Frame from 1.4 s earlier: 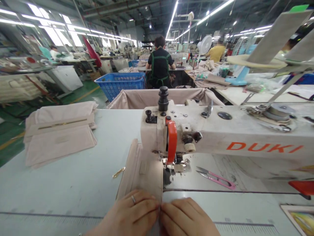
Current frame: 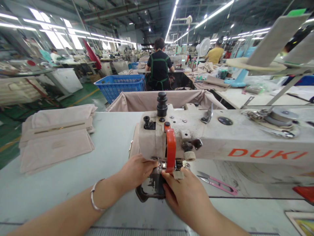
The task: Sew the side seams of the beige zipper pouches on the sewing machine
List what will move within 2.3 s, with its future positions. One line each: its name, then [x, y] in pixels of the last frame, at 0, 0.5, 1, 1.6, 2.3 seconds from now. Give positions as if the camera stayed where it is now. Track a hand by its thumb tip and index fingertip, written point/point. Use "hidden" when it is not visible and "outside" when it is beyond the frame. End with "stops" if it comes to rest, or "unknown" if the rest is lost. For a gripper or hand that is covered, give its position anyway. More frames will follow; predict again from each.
beige zipper pouch: [138, 146] [129, 190] [129, 186] [131, 166] [131, 162]
left hand: [154, 165]/[158, 166] [153, 220]/[160, 195] [158, 206]/[166, 199] [158, 180]/[162, 177] [159, 175]/[164, 178]
right hand: [168, 183]/[162, 174] [171, 188]/[161, 181] [170, 190]/[161, 183] [177, 186]/[164, 178] [169, 180]/[161, 180]

